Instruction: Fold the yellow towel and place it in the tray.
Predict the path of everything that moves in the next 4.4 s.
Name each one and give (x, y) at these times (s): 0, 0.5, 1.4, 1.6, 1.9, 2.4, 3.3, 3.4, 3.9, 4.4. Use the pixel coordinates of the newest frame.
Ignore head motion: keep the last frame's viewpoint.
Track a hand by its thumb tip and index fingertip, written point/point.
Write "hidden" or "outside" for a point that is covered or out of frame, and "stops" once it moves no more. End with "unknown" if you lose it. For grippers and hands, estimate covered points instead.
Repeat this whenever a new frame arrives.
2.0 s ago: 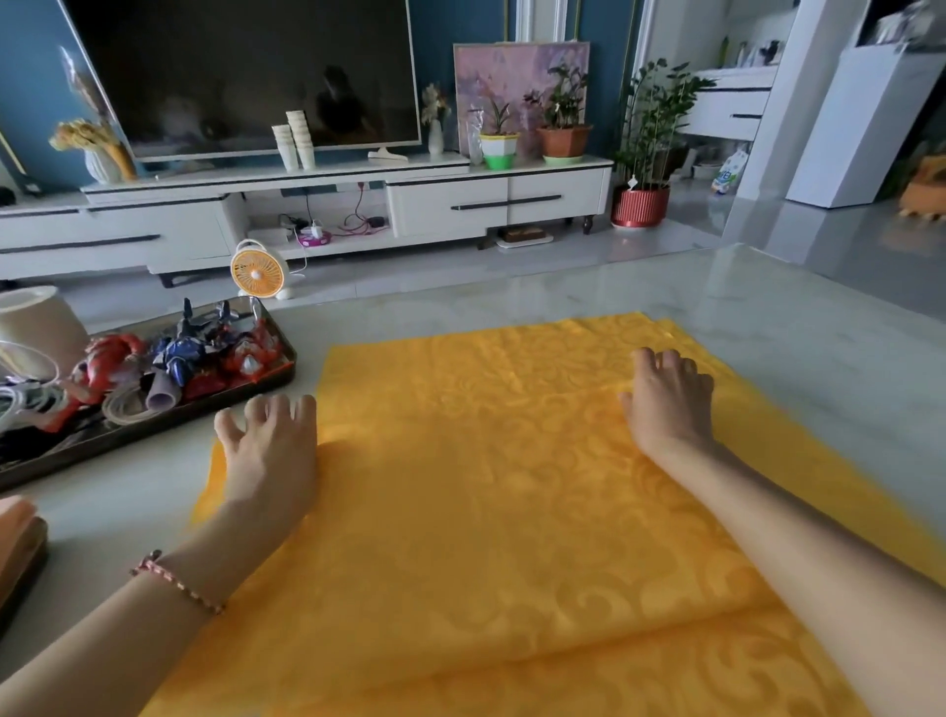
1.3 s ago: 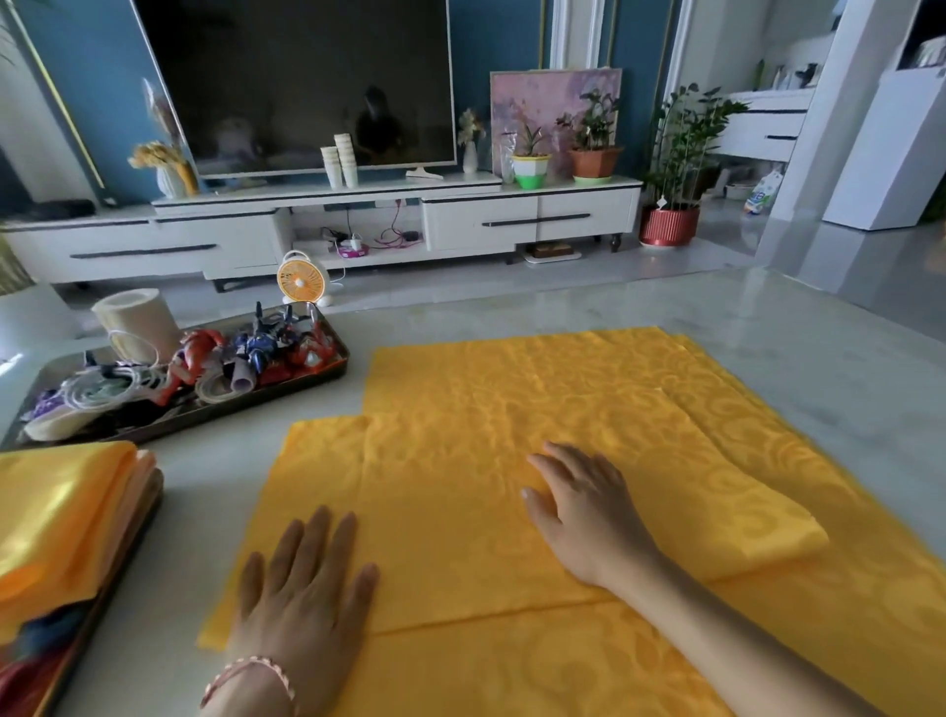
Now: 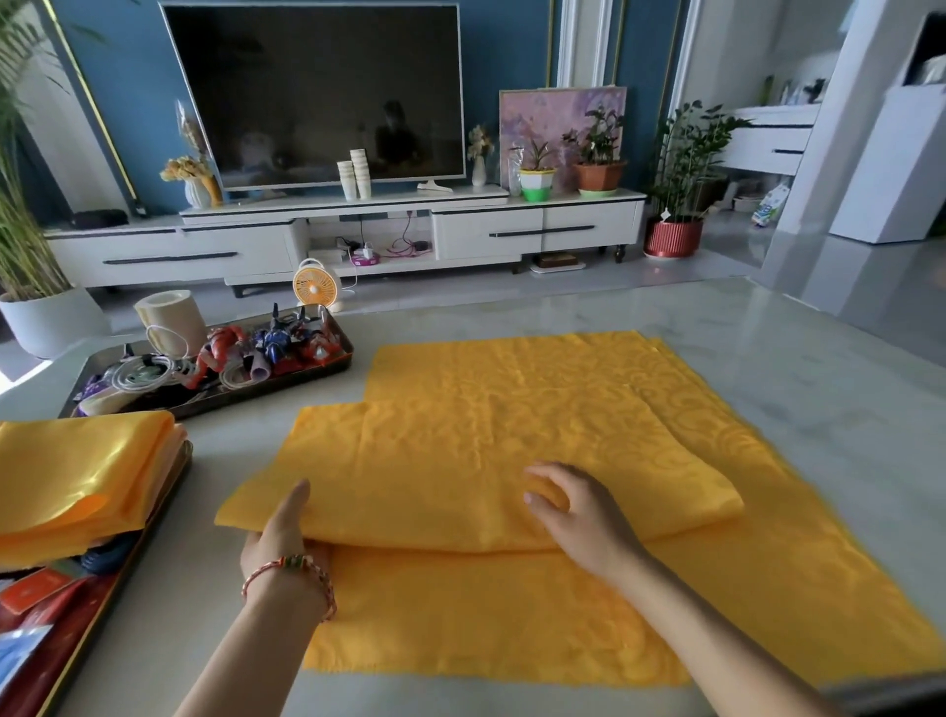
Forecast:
yellow patterned towel: (488, 466) (497, 463) (569, 455) (581, 456) (583, 457) (580, 450) (566, 451) (564, 461) (595, 512) (586, 500)
left hand: (308, 471)/(300, 494) (330, 431)/(346, 439) (610, 508)/(607, 457) (518, 515)/(543, 454) (529, 519)/(537, 458) (557, 532)/(556, 464) (513, 496)/(537, 472) (517, 503)/(529, 491) (488, 465)/(487, 497) (490, 468)/(488, 433)
right hand: (526, 487)/(521, 464) (641, 462)/(632, 447) (673, 457)/(671, 435) (700, 465)/(695, 441) (696, 463)/(689, 444) (617, 464)/(601, 440) (651, 508)/(622, 473) (679, 504)/(654, 512) (658, 496)/(665, 485) (664, 467)/(679, 482)

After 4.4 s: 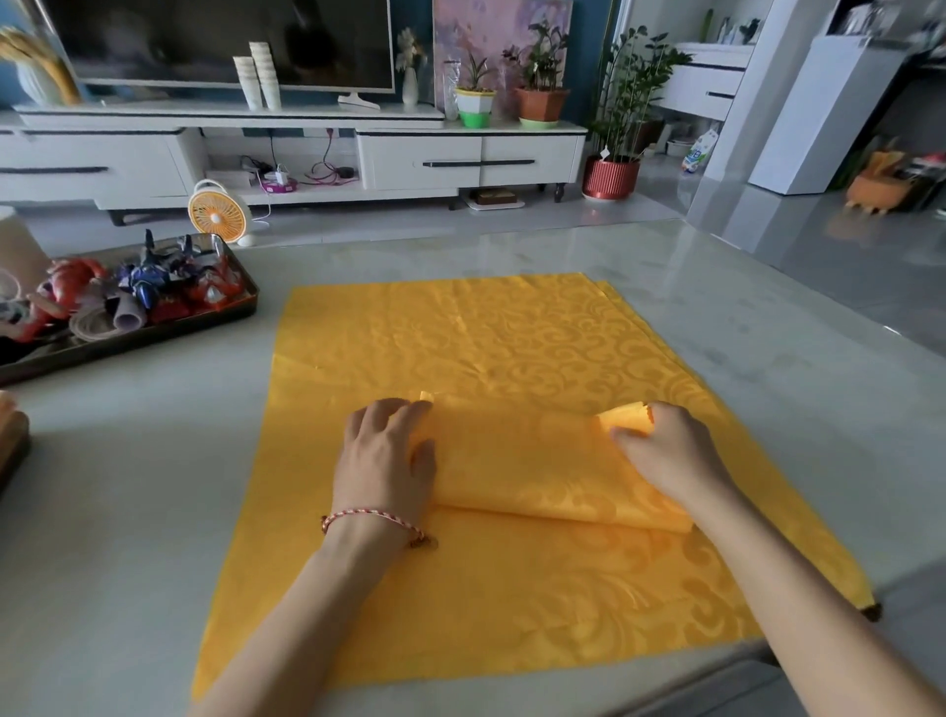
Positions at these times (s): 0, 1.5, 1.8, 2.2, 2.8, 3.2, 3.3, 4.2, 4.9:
yellow patterned towel: (532, 463) (514, 465) (543, 480) (547, 458) (517, 473) (519, 508) (509, 520) outside outside
left hand: (426, 434)/(423, 394) (456, 442)/(431, 381) (452, 441)/(420, 381) (465, 403)/(484, 420) (462, 413)/(480, 418) (465, 422)/(441, 463) (455, 409)/(422, 463) outside outside
right hand: (613, 424)/(627, 439) (522, 426)/(523, 389) (531, 455)/(552, 435) (539, 382)/(548, 360) (540, 392)/(546, 339) (536, 476)/(516, 402) (532, 461)/(529, 432) (3, 410)/(124, 330) (299, 460)/(284, 448)

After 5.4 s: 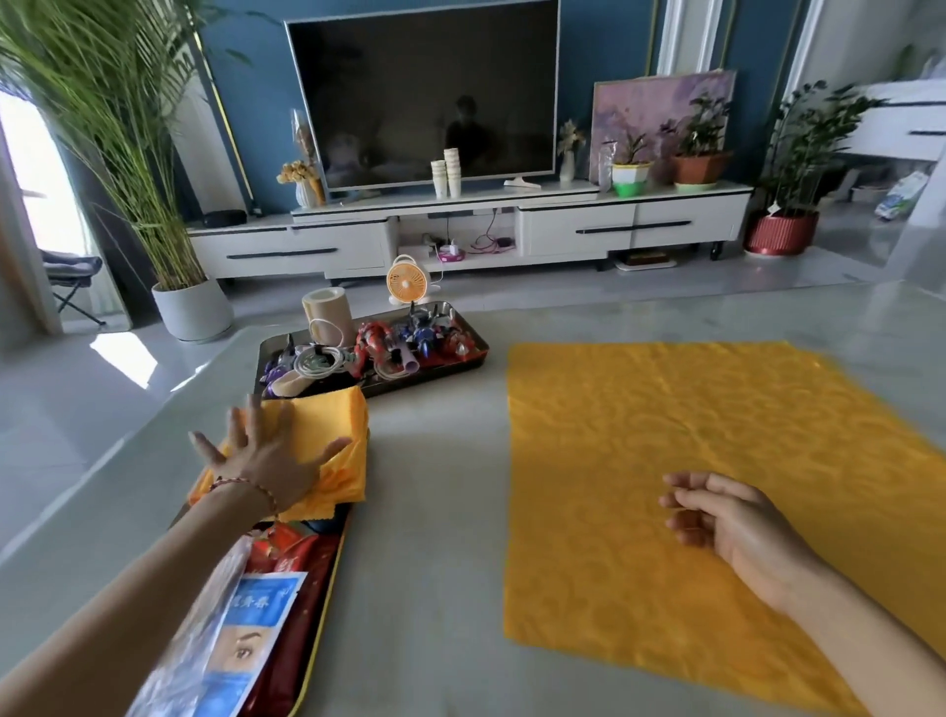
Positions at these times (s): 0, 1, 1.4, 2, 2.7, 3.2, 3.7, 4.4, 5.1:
yellow patterned towel: (307, 441) (354, 439) stops
yellow patterned towel: (709, 466) (757, 484) (753, 474) (748, 475) (695, 518) (651, 497) (650, 488) (689, 477) (701, 470)
left hand: (343, 438)/(287, 395) (751, 653)/(739, 575) (757, 612)/(728, 590) (651, 527)/(638, 545) (567, 450)/(543, 456) (560, 398)/(551, 397) (559, 386)/(551, 381) (626, 500)/(603, 449) (610, 511)/(584, 464)
right hand: (672, 495)/(659, 487) (799, 651)/(786, 615) (806, 611)/(799, 608) (914, 582)/(914, 598) (880, 492)/(868, 484) (778, 409)/(774, 411) (775, 398)/(780, 389) (708, 469)/(702, 438) (623, 504)/(607, 464)

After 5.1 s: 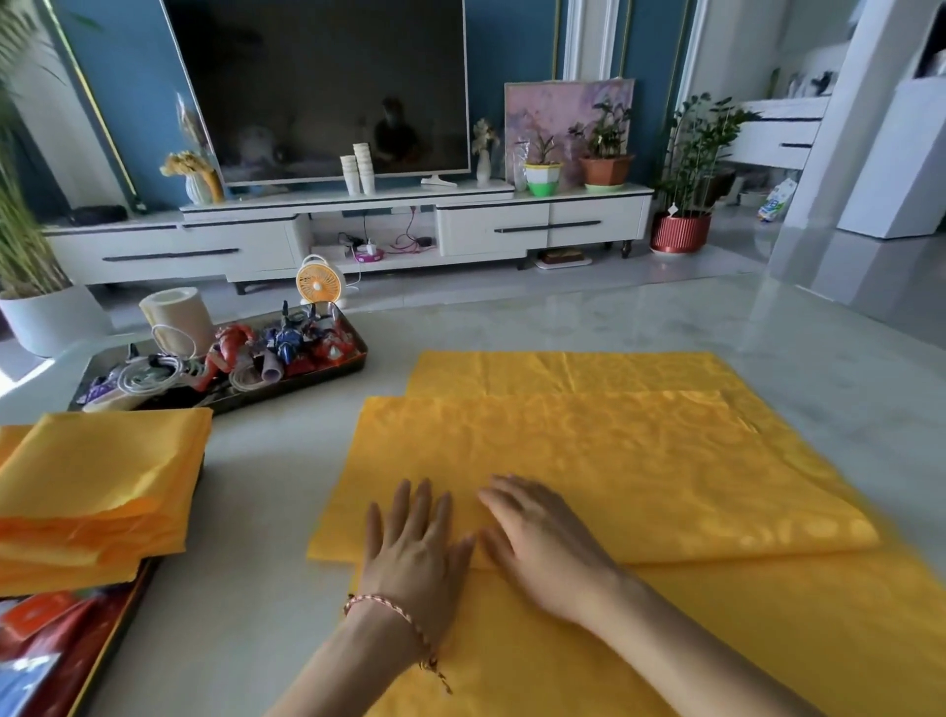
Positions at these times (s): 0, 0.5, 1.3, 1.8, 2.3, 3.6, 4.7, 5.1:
yellow patterned towel: (569, 466) (556, 478) (585, 471) (586, 468) (669, 464) (692, 475) (652, 537) (631, 523)
left hand: (465, 522)/(444, 471) (392, 527)/(324, 497) (393, 445)/(392, 503) (467, 435)/(465, 457) (708, 539)/(695, 466) (599, 566)/(631, 488) (528, 519)/(515, 551) (526, 497)/(510, 515)
right hand: (477, 514)/(467, 469) (703, 497)/(715, 452) (585, 523)/(579, 487) (618, 503)/(625, 461) (820, 436)/(780, 464) (657, 561)/(653, 495) (758, 521)/(761, 531) (747, 480)/(756, 488)

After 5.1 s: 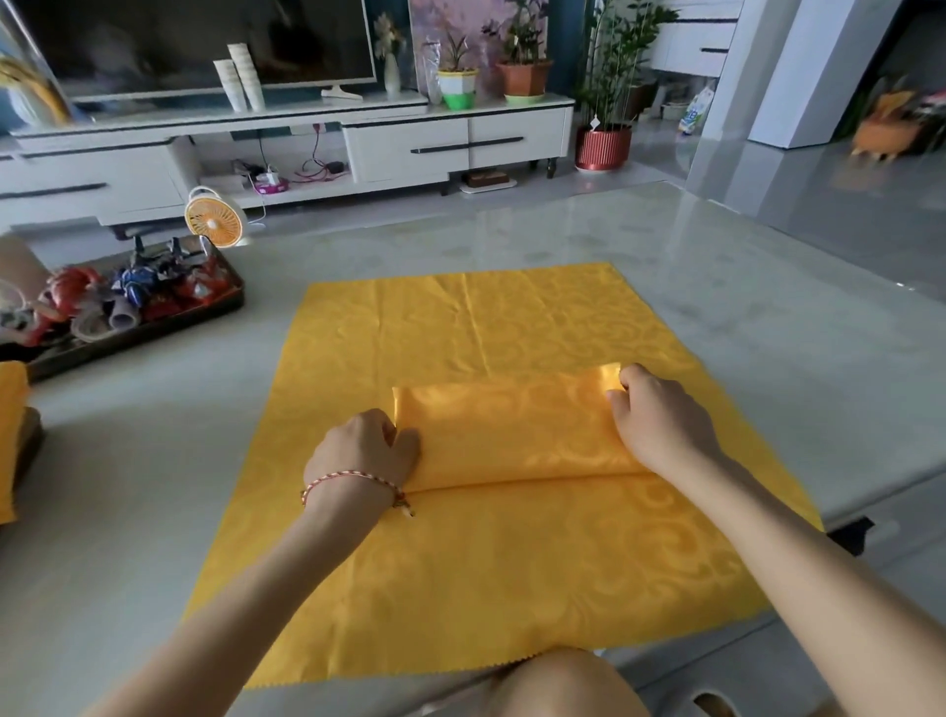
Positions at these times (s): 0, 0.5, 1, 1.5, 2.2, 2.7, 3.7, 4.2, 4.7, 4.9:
yellow patterned towel: (510, 432) (513, 428) (464, 392) (472, 434) (439, 435) (206, 481) outside outside outside outside
left hand: (408, 420)/(393, 439) (417, 406)/(406, 417) (409, 315)/(396, 269) (412, 361)/(441, 378) (365, 339)/(380, 382) (161, 521)/(127, 438) unknown
right hand: (614, 380)/(625, 386) (623, 395)/(622, 359) (431, 343)/(442, 334) (487, 328)/(473, 352) (470, 334)/(466, 372) (261, 489)/(282, 371) outside outside outside outside

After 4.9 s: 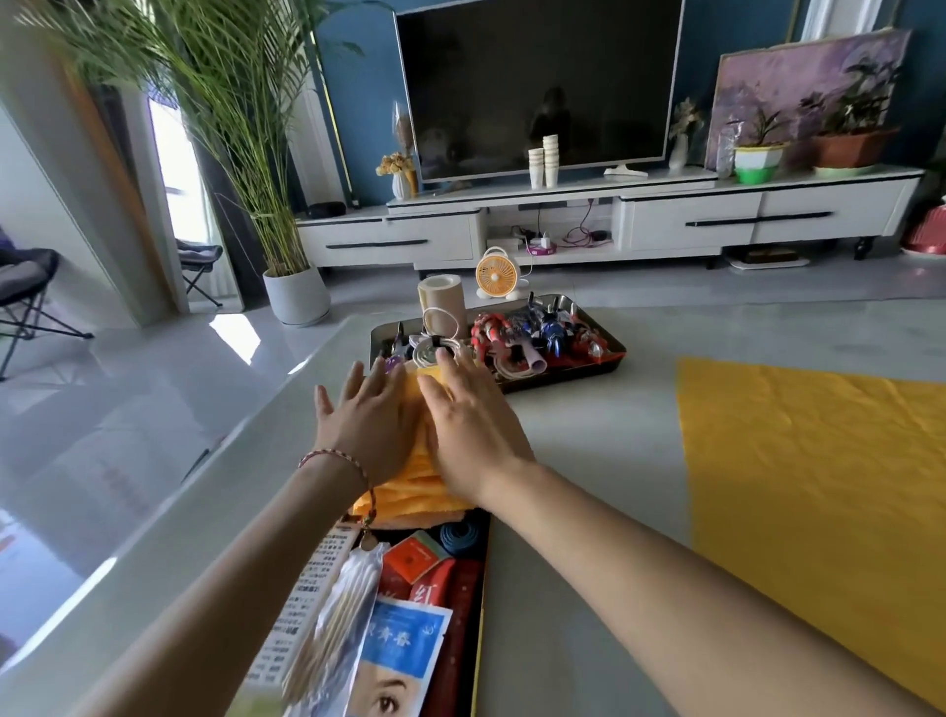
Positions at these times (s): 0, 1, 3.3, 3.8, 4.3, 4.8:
yellow patterned towel: (414, 426) (423, 431) (513, 434) hidden hidden hidden
yellow patterned towel: (835, 495) (835, 495) (886, 600) (911, 616) (810, 676) (818, 652)
left hand: (416, 399)/(405, 355) (415, 420)/(393, 382) (840, 507)/(790, 509) (871, 436)/(850, 427) (778, 479)/(766, 462) (755, 452)/(748, 451)
right hand: (441, 403)/(424, 346) (594, 530)/(583, 479) outside outside outside outside

